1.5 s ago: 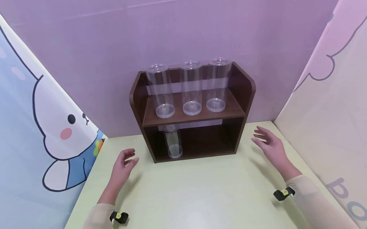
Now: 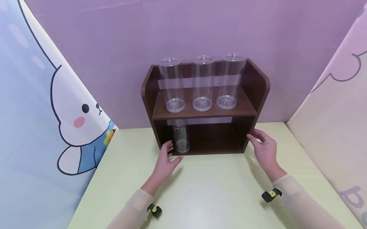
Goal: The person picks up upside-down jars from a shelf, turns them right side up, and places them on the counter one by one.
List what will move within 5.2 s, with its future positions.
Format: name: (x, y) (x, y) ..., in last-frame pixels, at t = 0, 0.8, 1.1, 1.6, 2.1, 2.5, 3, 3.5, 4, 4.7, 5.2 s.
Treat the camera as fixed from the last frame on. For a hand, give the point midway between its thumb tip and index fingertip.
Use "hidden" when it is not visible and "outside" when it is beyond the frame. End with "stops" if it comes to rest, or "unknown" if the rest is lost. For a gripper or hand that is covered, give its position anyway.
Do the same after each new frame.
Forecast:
clear plastic jar with lid: (181, 135) (181, 135) (183, 136) (186, 148) (190, 154) (196, 159) (204, 165) (207, 156) (200, 152) (197, 158) (162, 154)
left hand: (175, 148) (181, 139) (183, 141) (185, 154) (188, 161) (193, 164) (199, 167) (195, 165) (181, 147) (188, 145) (160, 143)
right hand: (248, 133) (248, 133) (248, 133) (248, 134) (251, 135) (233, 144) (205, 153) (215, 144) (216, 157) (203, 169) (215, 165)

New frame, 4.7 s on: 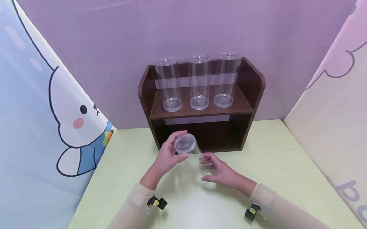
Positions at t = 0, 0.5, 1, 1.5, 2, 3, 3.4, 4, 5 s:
clear plastic jar with lid: (195, 156) (160, 153) (163, 153) stops
left hand: (186, 144) (158, 142) (161, 144) (160, 144) (150, 145) (147, 144) (154, 131) (168, 100) (168, 91)
right hand: (201, 168) (213, 164) (216, 163) (219, 161) (247, 132) (251, 110) stops

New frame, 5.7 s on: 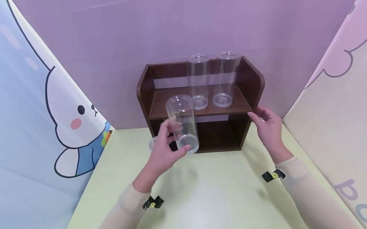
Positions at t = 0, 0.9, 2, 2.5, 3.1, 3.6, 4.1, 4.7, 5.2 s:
clear plastic jar with lid: (183, 124) (201, 150) (208, 155) (209, 149) (198, 151) (195, 154) (186, 150) stops
left hand: (183, 132) (198, 158) (198, 160) (189, 153) (189, 143) (196, 144) (191, 137) (191, 141) (192, 144)
right hand: (250, 110) (250, 115) (221, 145) (230, 143) (213, 161) (207, 165) (212, 164) (213, 168) (214, 169)

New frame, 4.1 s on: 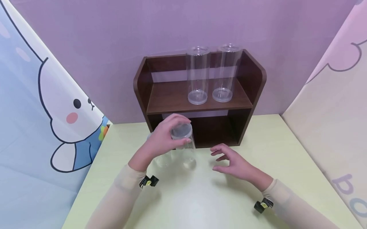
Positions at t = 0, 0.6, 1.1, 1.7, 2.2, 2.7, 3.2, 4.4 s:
left hand: (190, 133) (190, 137) (190, 140) (190, 141) (188, 140) (184, 139) (180, 137) (185, 93)
right hand: (211, 160) (212, 164) (213, 165) (213, 165) (215, 162) (235, 134) (253, 111) (251, 108)

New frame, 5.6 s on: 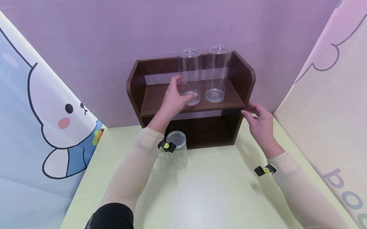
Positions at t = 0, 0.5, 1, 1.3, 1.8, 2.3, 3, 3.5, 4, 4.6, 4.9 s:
clear plastic jar with lid: (190, 77) (188, 79) (187, 100) (192, 118) (202, 143) (198, 143) (200, 144) (203, 143) (199, 136) (194, 135) (194, 136)
left hand: (188, 85) (187, 87) (187, 111) (191, 129) (200, 153) (197, 152) (199, 154) (198, 155) (182, 145) (171, 128) (173, 126)
right hand: (243, 108) (243, 108) (243, 109) (242, 110) (243, 110) (249, 106) (200, 131) (207, 124) (219, 125) (215, 141) (213, 143)

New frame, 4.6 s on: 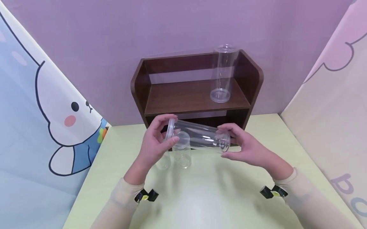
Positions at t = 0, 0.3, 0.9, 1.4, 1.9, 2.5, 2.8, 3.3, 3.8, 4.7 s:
clear plastic jar with lid: (198, 136) (198, 137) (199, 137) (198, 138) (202, 138) (206, 141) (206, 142) (207, 142) (207, 142) (205, 146)
left hand: (175, 128) (177, 126) (187, 129) (193, 128) (196, 127) (161, 120) (140, 109) (139, 103) stops
right hand: (220, 143) (218, 145) (207, 141) (205, 146) (205, 149) (208, 151) (209, 151) (210, 152) (208, 150) (204, 150)

